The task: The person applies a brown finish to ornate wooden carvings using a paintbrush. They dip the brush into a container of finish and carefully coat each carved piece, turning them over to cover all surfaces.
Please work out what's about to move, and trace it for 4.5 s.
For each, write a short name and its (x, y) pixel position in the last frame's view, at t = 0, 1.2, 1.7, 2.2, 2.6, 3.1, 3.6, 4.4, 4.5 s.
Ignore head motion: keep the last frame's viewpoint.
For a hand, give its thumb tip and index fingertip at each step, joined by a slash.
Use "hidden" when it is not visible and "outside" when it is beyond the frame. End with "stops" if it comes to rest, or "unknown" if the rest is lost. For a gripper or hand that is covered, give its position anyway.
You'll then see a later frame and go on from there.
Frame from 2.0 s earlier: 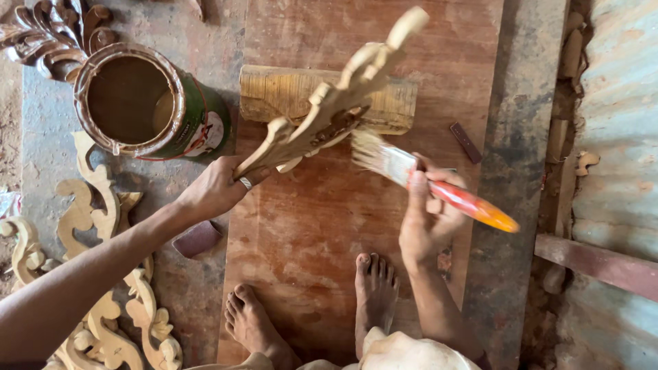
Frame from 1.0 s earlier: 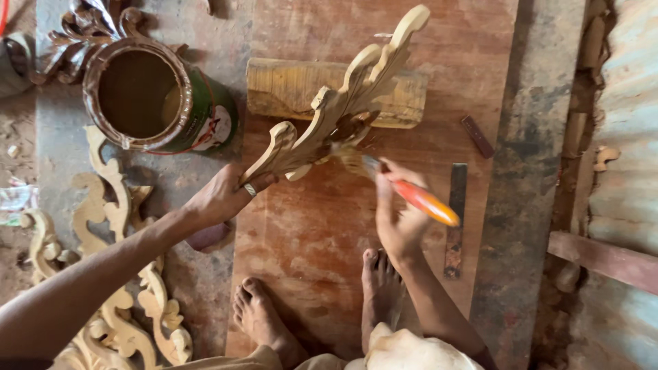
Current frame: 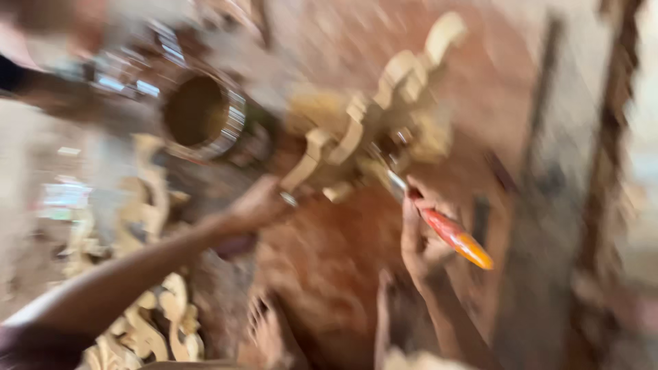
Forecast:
paintbrush with red-orange handle: (427, 211) (424, 193) (342, 154) (278, 323) (425, 139) (467, 124) (371, 124) (346, 128) (375, 108)
pale carved wooden leaf ornament: (370, 128) (349, 140) (354, 153) (348, 144) (345, 144) (351, 137) (350, 145) (363, 147) (372, 151)
left hand: (309, 195)/(301, 206) (298, 182)/(301, 198) (303, 183)/(304, 203) (302, 184)/(297, 205) (296, 177)/(289, 190) (301, 173)/(292, 190) (309, 172)/(300, 192) (317, 180)/(310, 194) (318, 179)/(310, 195)
right hand: (414, 206)/(426, 206) (418, 177)/(423, 184) (426, 163)/(404, 87) (290, 267)/(338, 213) (413, 147)/(424, 137) (440, 124)/(453, 118) (363, 115)/(361, 120) (348, 131)/(342, 137) (362, 106)/(358, 108)

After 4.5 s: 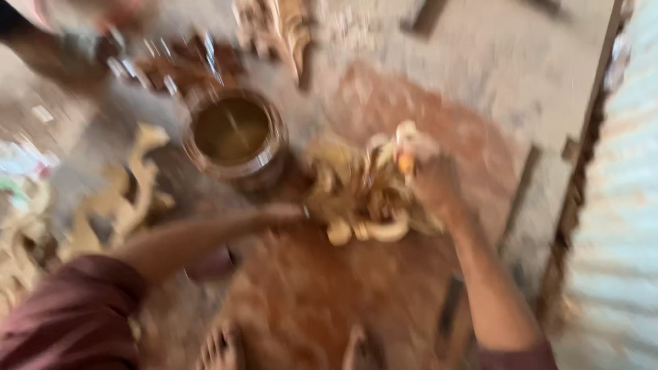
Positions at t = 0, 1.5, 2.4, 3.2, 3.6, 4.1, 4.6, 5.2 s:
paintbrush with red-orange handle: (401, 162) (393, 168) (409, 128) (404, 182) (416, 168) (430, 140) (443, 127) (445, 113)
pale carved wooden leaf ornament: (365, 195) (366, 181) (365, 184) (373, 185) (373, 183) (372, 185) (373, 182) (375, 177)
left hand: (310, 206)/(296, 218) (325, 204)/(302, 217) (325, 206)/(310, 220) (331, 209)/(310, 227) (325, 211)/(310, 226) (331, 213)/(310, 231) (330, 212)/(308, 231) (323, 220)/(306, 238)
right hand: (390, 157)/(386, 157) (401, 161)/(402, 168) (407, 126)/(407, 130) (412, 172)/(410, 176) (411, 164)/(409, 168) (433, 142)/(432, 146) (443, 127)/(449, 129) (446, 117)/(452, 116)

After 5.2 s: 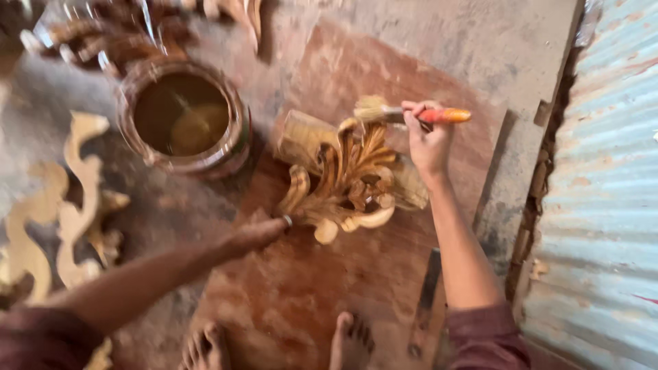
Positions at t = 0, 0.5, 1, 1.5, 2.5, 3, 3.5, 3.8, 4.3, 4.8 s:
paintbrush with red-orange handle: (413, 115) (412, 136) (393, 115) (387, 140) (377, 132) (385, 158) (490, 193) (545, 224) (453, 204) (472, 205)
pale carved wooden leaf ornament: (344, 180) (349, 189) (347, 196) (343, 196) (338, 189) (339, 191) (355, 190) (350, 192) (356, 192) (355, 194)
left hand: (293, 230)/(276, 250) (300, 225)/(284, 244) (301, 225)/(284, 245) (302, 223)/(282, 244) (299, 223)/(281, 243) (298, 223)/(281, 242) (282, 216)/(276, 195) (280, 201)/(270, 193) (288, 204)/(276, 197) (295, 206)/(278, 207)
right hand: (415, 120)/(420, 118) (400, 133)/(402, 134) (393, 112)/(397, 114) (388, 139)/(389, 141) (373, 137)/(370, 140) (385, 155)/(383, 164) (470, 178)/(480, 184) (525, 206)/(540, 214) (435, 197)/(444, 198) (449, 187)/(450, 187)

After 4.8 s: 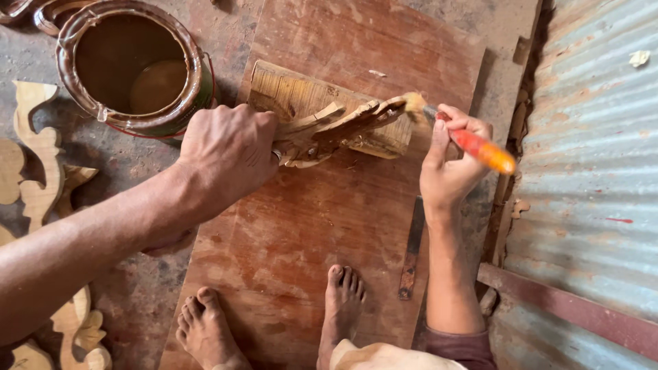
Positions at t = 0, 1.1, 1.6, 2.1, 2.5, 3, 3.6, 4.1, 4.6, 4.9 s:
paintbrush with red-orange handle: (458, 134) (489, 146) (476, 142) (466, 147) (499, 166) (426, 181) (451, 155) (436, 158) (438, 162) (474, 156)
pale carved wooden leaf ornament: (334, 128) (331, 136) (321, 133) (320, 137) (322, 136) (338, 136) (334, 139) (336, 140) (336, 143) (328, 142)
left hand: (270, 144)/(251, 146) (259, 152)/(248, 136) (239, 153)/(239, 130) (250, 161)/(241, 143) (241, 157)/(236, 143) (265, 156)/(249, 146) (270, 155)/(256, 145) (267, 160)/(252, 152) (262, 161)/(253, 146) (260, 158)/(253, 148)
right hand: (434, 116)/(435, 117) (475, 142)/(484, 148) (472, 137)/(471, 140) (464, 145)/(466, 146) (494, 159)/(497, 165) (404, 174)/(403, 183) (451, 152)/(457, 151) (430, 158)/(436, 155) (424, 154)/(431, 152) (452, 144)/(461, 145)

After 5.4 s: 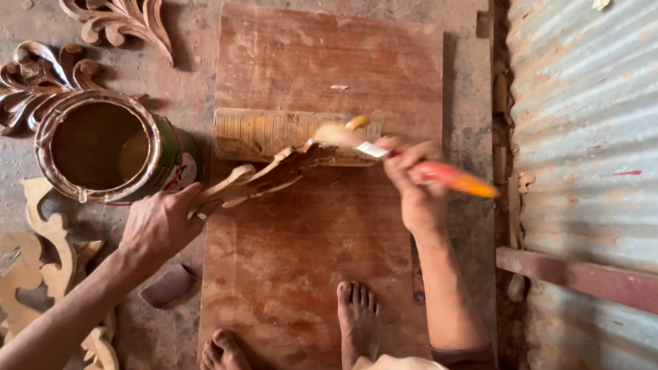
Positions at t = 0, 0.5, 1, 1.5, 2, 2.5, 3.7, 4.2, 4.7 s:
paintbrush with red-orange handle: (406, 162) (351, 175) (373, 190) (364, 205) (368, 205) (318, 197) (368, 176) (344, 160) (318, 198)
pale carved wooden leaf ornament: (278, 171) (269, 173) (272, 168) (265, 184) (263, 176) (267, 165) (257, 180) (260, 189) (262, 190)
left hand: (210, 200)/(200, 195) (201, 211)/(194, 191) (200, 203)/(192, 192) (207, 211)/(194, 206) (199, 204)/(189, 202) (207, 206)/(201, 198) (202, 206)/(194, 202) (212, 206)/(204, 204) (211, 210)/(204, 204)
right hand: (387, 159)/(401, 162) (365, 168)/(374, 168) (348, 179)/(355, 172) (338, 189)/(346, 187) (337, 197)/(346, 191) (302, 200)/(310, 197) (337, 181)/(344, 177) (350, 159)/(358, 157) (319, 192)/(327, 188)

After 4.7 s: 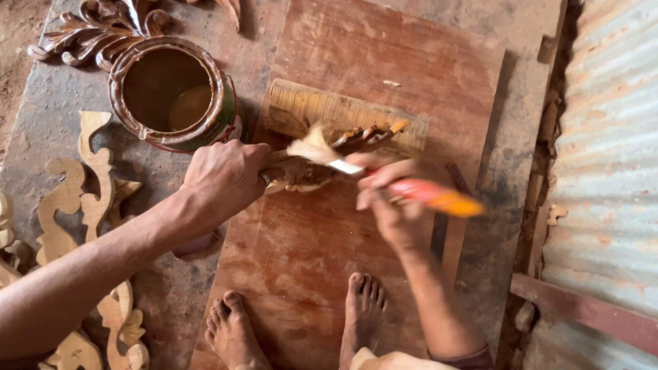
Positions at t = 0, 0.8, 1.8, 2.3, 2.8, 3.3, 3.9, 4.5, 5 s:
paintbrush with red-orange handle: (380, 180) (450, 184) (465, 210) (471, 220) (283, 81) (176, 89) (268, 89) (434, 145) (400, 179)
pale carved wooden leaf ornament: (321, 162) (344, 105) (320, 152) (340, 144) (349, 157) (345, 162) (355, 155) (341, 101) (357, 109)
left hand: (271, 170)/(264, 163) (230, 173)/(242, 139) (219, 198)/(219, 179) (286, 216)/(277, 191) (324, 205)/(324, 209) (321, 214)/(324, 210) (330, 211)/(326, 215) (295, 189)/(291, 175) (288, 183)/(287, 169)
right hand: (383, 174)/(392, 172) (464, 200)/(477, 200) (414, 225)/(427, 222) (479, 211)/(489, 214) (262, 105)/(265, 91) (188, 111)/(183, 95) (273, 104)/(273, 99) (442, 147)/(451, 147) (390, 182)/(394, 184)

